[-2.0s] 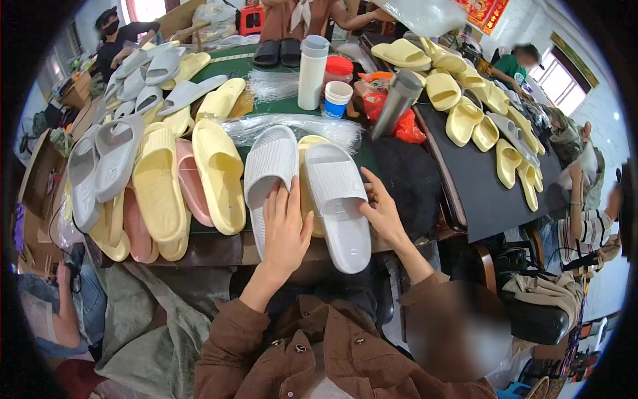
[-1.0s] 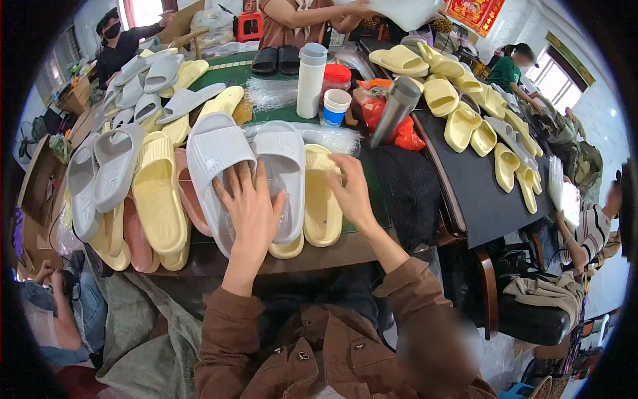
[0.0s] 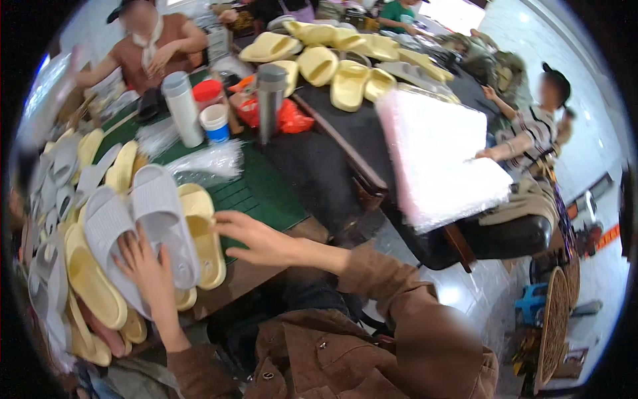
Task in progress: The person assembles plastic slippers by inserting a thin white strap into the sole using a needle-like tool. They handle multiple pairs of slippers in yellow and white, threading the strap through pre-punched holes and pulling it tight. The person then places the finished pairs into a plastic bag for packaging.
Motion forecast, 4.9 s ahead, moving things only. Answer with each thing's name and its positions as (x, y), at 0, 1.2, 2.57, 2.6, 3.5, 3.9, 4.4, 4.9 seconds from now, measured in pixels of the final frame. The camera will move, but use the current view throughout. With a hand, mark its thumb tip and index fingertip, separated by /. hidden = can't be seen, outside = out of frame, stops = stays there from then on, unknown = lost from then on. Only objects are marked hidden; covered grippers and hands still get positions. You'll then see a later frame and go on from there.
light gray ribbed slipper: (115, 244) (129, 251) stops
stack of clear plastic bags: (439, 160) (449, 168) hidden hidden (43, 310) (41, 305) hidden hidden
left hand: (158, 245)/(138, 222) (461, 233)/(474, 192) unknown
right hand: (234, 250)/(216, 225) (458, 206)/(450, 200) unknown

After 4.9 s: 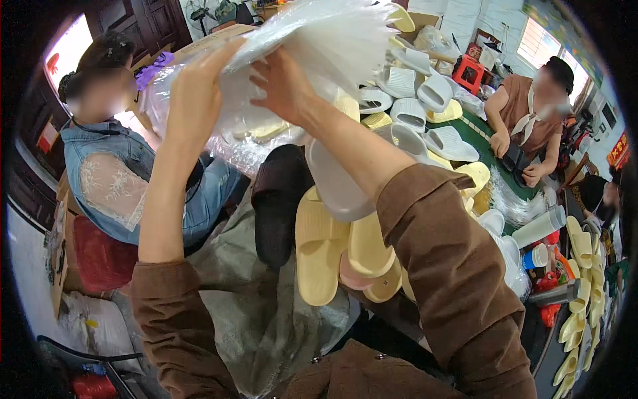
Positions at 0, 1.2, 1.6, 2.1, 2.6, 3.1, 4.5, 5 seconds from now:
stack of clear plastic bags: (274, 60) (292, 98) stops
gray slipper: (337, 180) (330, 169) (347, 160) (337, 149) (349, 140) stops
black slipper: (279, 202) (269, 204) (293, 166) hidden hidden hidden hidden hidden
left hand: (213, 75)/(244, 37) (283, 203)/(274, 200) (309, 156)/(307, 161) (311, 228)/(302, 190) (304, 203)/(302, 172) (308, 209)/(300, 176) (419, 350)/(423, 346) (369, 339)/(370, 333)
right hand: (274, 40)/(257, 48) (325, 172)/(340, 171) (347, 155)/(352, 155) (339, 151)/(344, 157) (442, 263)/(429, 246) (492, 345)/(488, 329) (425, 389)/(430, 389) (427, 375)/(428, 375)

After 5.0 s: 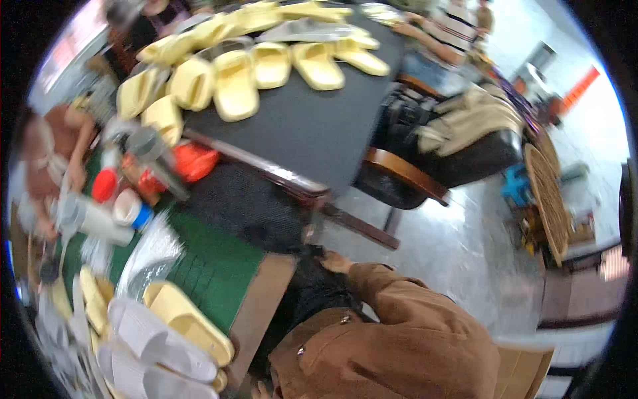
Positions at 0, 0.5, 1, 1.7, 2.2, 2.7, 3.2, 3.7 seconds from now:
left hand: (265, 378)/(261, 371) (269, 372)/(267, 371) (250, 362)/(252, 365) (266, 359)/(273, 368) (284, 361)/(294, 372) (295, 371)/(304, 382) (301, 378)/(310, 387) (299, 375)/(296, 384)
right hand: (317, 260)/(319, 253) (337, 254)/(339, 252) (347, 253)/(350, 248) (347, 262)/(354, 252) (363, 272)/(372, 259) (381, 280)/(386, 263) (377, 274)/(379, 262) (374, 323)/(361, 318)

